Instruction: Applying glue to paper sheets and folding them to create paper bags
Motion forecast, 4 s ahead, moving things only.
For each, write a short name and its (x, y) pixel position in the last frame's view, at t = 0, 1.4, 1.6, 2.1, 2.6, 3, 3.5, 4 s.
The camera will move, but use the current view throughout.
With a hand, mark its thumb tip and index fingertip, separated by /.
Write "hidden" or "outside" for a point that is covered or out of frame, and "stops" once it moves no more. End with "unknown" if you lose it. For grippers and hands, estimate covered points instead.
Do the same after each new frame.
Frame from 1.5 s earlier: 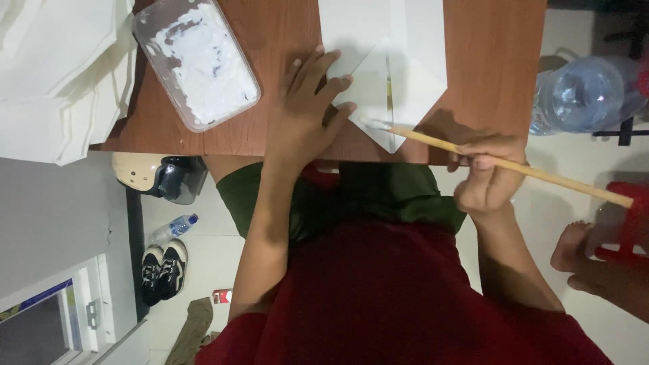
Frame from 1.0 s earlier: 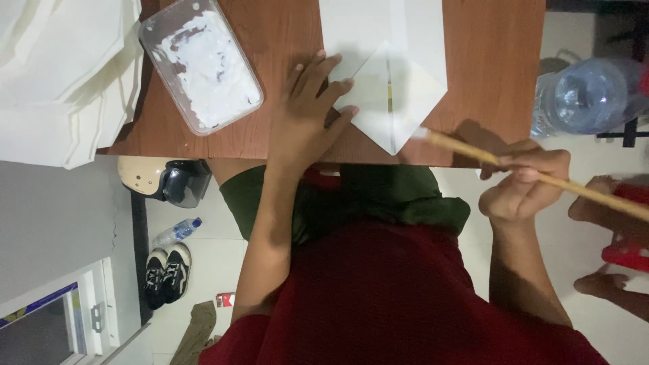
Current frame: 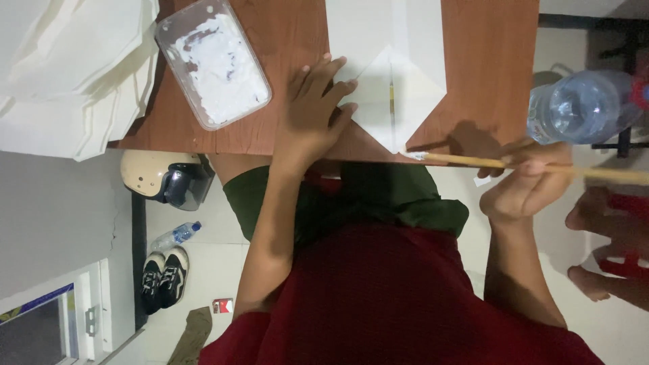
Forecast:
wooden glue brush: (537, 167) (487, 49) (269, 15) (189, 10) stops
left hand: (353, 103)/(352, 88) (344, 103)/(341, 75) (338, 109)/(333, 76) (331, 100)/(323, 65) (350, 97)/(353, 54) (389, 39)/(388, 33) (388, 41)/(389, 39) (388, 46)/(393, 30)
right hand: (535, 162)/(522, 155) (416, 63)/(418, 54) (259, 3)/(264, 0) (226, 8)/outside (393, 127)/(386, 98) (387, 134)/(383, 104) (381, 133)/(381, 92) (386, 121)/(383, 93)

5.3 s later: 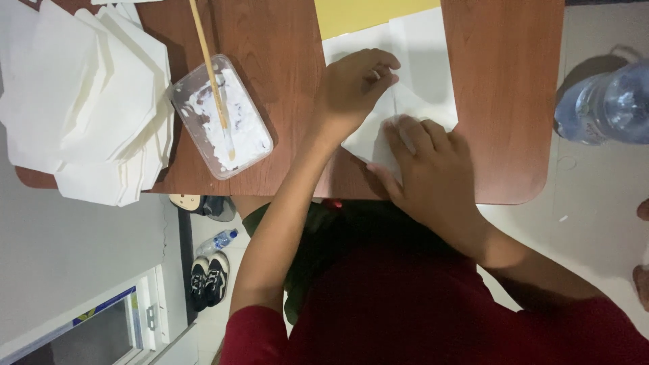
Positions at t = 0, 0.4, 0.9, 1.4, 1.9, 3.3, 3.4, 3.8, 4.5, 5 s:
left hand: (389, 80)/(394, 68) (397, 90)/(402, 80) (398, 92)/(396, 84) (400, 112)/(401, 114) (365, 119)/(363, 104) (355, 122)/(362, 119) (355, 122)/(362, 119) (373, 128)/(363, 118) (362, 132)/(358, 118) (364, 188)/(359, 157)
right hand: (372, 163)/(387, 120) (370, 160)/(395, 118) (370, 165)/(391, 119) (368, 169)/(394, 123) (416, 132)/(421, 134) (394, 129)/(397, 136) (392, 131)/(400, 142) (383, 142)/(388, 141) (402, 119)/(402, 90) (399, 193)/(401, 161)

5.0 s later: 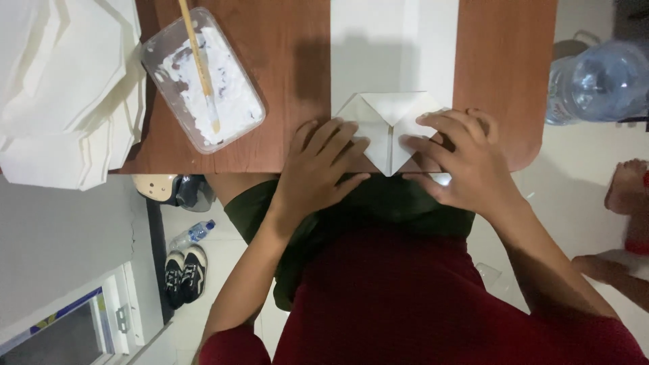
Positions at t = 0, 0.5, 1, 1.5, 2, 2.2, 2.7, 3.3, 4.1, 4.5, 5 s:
white folded paper bag: (392, 71) (390, 77) (389, 84) (388, 88) (384, 92) (385, 93) (382, 94) (383, 93) (385, 88) (388, 86) (392, 85)
left hand: (370, 172)/(366, 139) (377, 166)/(373, 150) (375, 160)/(371, 154) (380, 168)/(371, 159) (380, 163)/(376, 170) (383, 168)/(374, 166) (380, 168)/(376, 165) (380, 172)/(372, 176) (384, 139)/(372, 144) (386, 145)/(391, 124) (381, 172)/(387, 141)
right hand: (405, 176)/(408, 143) (405, 166)/(412, 149) (403, 159)/(412, 148) (404, 161)/(410, 163) (401, 166)/(404, 169) (401, 168)/(404, 170) (392, 174)/(398, 162) (397, 168)/(402, 172) (400, 142)/(409, 145) (404, 140)/(403, 130) (403, 166)/(406, 157)

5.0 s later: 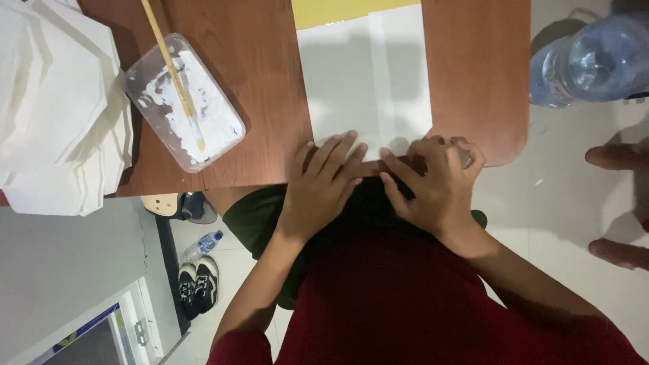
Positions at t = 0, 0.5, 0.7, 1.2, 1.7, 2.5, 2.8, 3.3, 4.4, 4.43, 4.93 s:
white folded paper bag: (366, 89) (380, 122) (401, 122) (434, 183) (303, 256) (267, 110) (44, 93) outside stops
yellow cardboard template: (350, 10) (359, 31) (363, 34) (265, 168) (90, 359) outside outside (65, 356) (350, 56) (347, 52) (332, 49)
left hand: (365, 174)/(367, 144) (377, 184)/(381, 181) (378, 208)/(374, 199) (282, 247)/(285, 209) outside/(142, 349) outside outside outside/(73, 360) outside outside outside
right hand: (385, 167)/(388, 157) (408, 185)/(400, 208) (424, 188)/(426, 192) (526, 268)/(542, 210) (396, 291)/(369, 264) (354, 189)/(355, 189) (119, 138)/(131, 137) (45, 141)/(70, 176) (418, 76)/(435, 71) (419, 69)/(437, 62) (366, 117)/(365, 83)

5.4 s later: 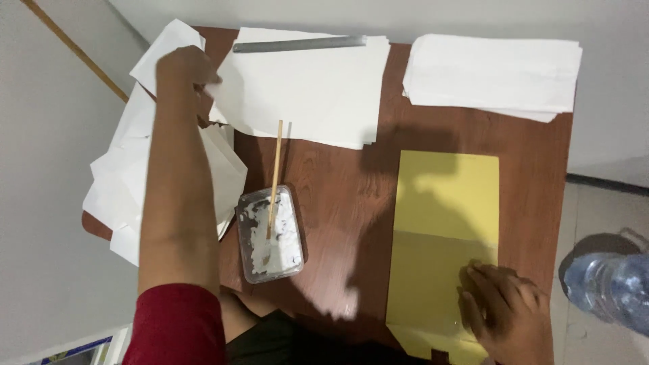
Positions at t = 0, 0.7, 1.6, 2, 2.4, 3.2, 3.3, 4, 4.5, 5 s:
yellow cardboard template: (444, 248) (469, 262) outside outside (430, 245) (429, 239) (429, 236) (430, 229) stops
white paper sheet: (300, 87) hidden (406, 278) (418, 293) (421, 272) stops
right hand: (466, 298)/(470, 276) (483, 303)/(491, 290) outside outside (471, 291)/(466, 271) (448, 345)/(450, 319) (448, 340)/(449, 316) (455, 330)/(458, 308) stops

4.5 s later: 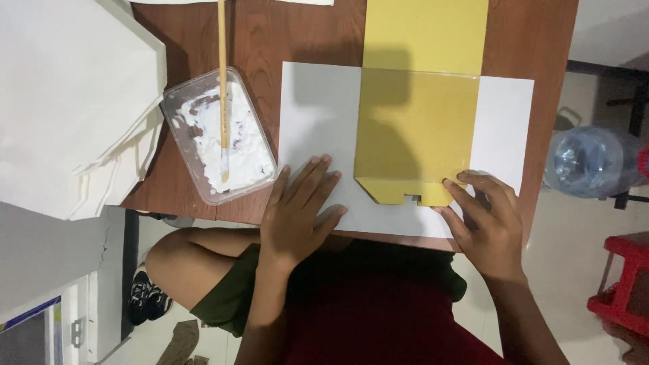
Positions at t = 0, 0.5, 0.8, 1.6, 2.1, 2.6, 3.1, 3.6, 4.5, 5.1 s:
white paper sheet: (402, 150) (402, 150) (402, 150) (404, 158) (417, 160) (419, 162) (421, 161) (419, 162) (412, 158) (412, 158)
left hand: (345, 206)/(337, 172) (344, 206)/(336, 172) (346, 206)/(338, 172) (337, 223)/(294, 197) (387, 226)/(412, 220) (379, 233)/(416, 226) (405, 189)/(410, 135) (392, 205)/(406, 123) (392, 215)/(406, 131) (391, 212)/(409, 132)
right hand: (438, 205)/(448, 182) (437, 205)/(446, 183) (436, 206)/(446, 182) (435, 215)/(443, 193) (438, 213)/(444, 193) (441, 212)/(441, 192) (442, 213)/(434, 199) (439, 212)/(442, 190) stops

